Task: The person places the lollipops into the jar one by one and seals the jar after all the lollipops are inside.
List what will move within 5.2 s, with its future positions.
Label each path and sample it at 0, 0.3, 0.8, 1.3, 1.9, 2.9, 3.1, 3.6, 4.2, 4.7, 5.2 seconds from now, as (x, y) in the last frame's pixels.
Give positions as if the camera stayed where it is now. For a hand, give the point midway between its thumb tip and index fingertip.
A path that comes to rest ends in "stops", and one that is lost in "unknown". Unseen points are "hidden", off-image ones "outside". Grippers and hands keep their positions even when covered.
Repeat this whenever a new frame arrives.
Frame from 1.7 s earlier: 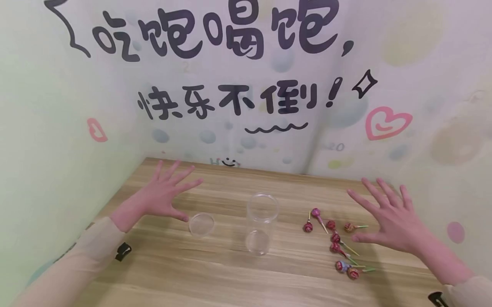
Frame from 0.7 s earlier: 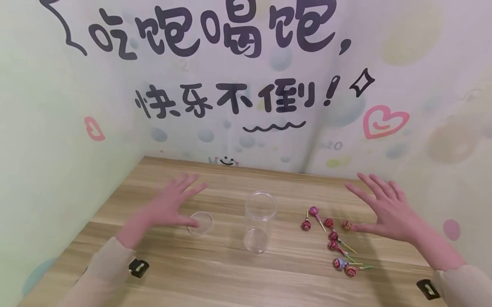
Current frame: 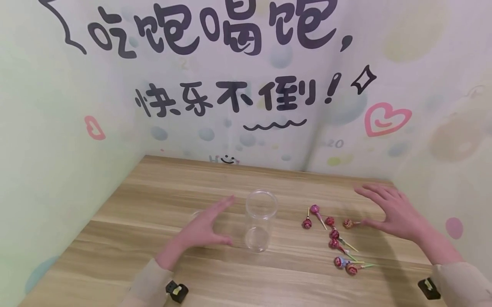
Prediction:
orange lollipop: (348, 223) (348, 223) (348, 223) (348, 223) (348, 224) (347, 214) (343, 204) (314, 181) (277, 188) (261, 198) (254, 205)
left hand: (234, 219) (245, 227) (250, 231) (254, 232) stops
right hand: (357, 206) (356, 210) (355, 217) (355, 224) (352, 225) (353, 216) (349, 207) (321, 184) (284, 188) (269, 195) (262, 201)

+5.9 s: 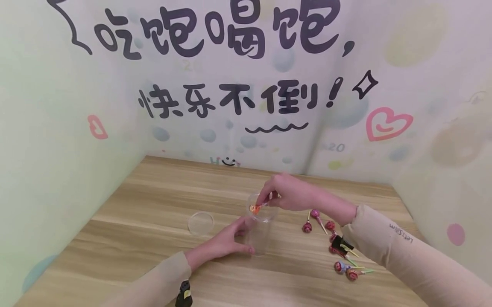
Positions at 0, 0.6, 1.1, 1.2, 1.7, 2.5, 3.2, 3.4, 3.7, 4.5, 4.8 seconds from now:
orange lollipop: (255, 209) (253, 213) (253, 215) (252, 215) (252, 216) (253, 226) (253, 235) stops
right hand: (261, 205) (260, 209) (260, 210) (260, 210) (260, 210) (259, 209) (286, 195) (303, 198) (323, 205) (343, 231) (342, 238)

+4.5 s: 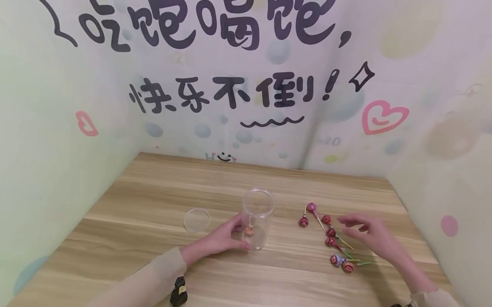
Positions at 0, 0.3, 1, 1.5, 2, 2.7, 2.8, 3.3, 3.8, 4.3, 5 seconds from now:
dark red lollipop with blue twist: (331, 232) (331, 232) (331, 232) (331, 232) (330, 224) (310, 194) (304, 192) (272, 186) (255, 199) (252, 211) (251, 212)
right hand: (339, 225) (339, 232) (336, 237) (338, 236) (337, 227) (317, 195) (311, 192) (280, 184) (263, 196) (258, 204) (257, 206)

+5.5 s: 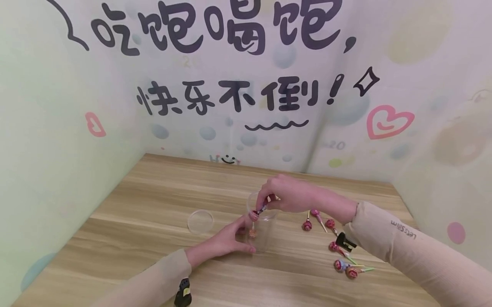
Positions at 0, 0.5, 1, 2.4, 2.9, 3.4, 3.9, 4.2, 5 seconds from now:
dark red lollipop with blue twist: (254, 216) (265, 240) stops
red lollipop: (330, 223) (330, 223) (330, 223) (330, 223) (330, 223) (329, 222) (328, 221) (327, 220) (325, 208)
right hand: (261, 209) (262, 207) (271, 197) (337, 218) (334, 230) (333, 230) (334, 225) (333, 224) (331, 211)

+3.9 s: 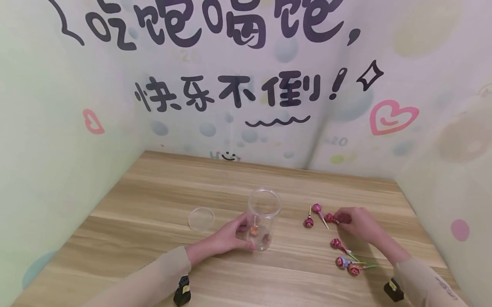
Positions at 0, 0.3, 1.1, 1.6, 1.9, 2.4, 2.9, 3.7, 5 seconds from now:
red lollipop: (330, 218) (329, 217) (327, 206) (315, 189) (305, 180) (289, 178) (270, 188) (257, 207) (256, 242)
right hand: (336, 222) (335, 221) (333, 208) (323, 191) (314, 182) (298, 179) (280, 187) (265, 204) (262, 206)

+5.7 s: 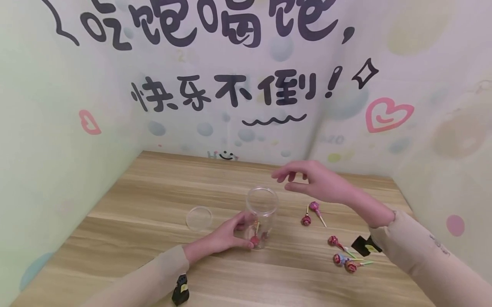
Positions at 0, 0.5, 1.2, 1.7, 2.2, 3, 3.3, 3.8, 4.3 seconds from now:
red and yellow lollipop: (351, 266) (351, 266) (351, 266) (351, 266) (351, 265) (348, 261) (341, 252) (338, 241) (320, 211)
blue and red lollipop: (339, 259) (339, 259) (339, 259) (339, 259) (339, 259) (337, 250) (332, 240) stops
red lollipop with green stick: (333, 240) (333, 240) (333, 240) (333, 240) (333, 240) (333, 241) (329, 231) stops
right hand: (278, 183) (313, 194) (351, 229) (352, 250) (354, 262) (354, 260) (347, 252) (345, 240) (328, 212)

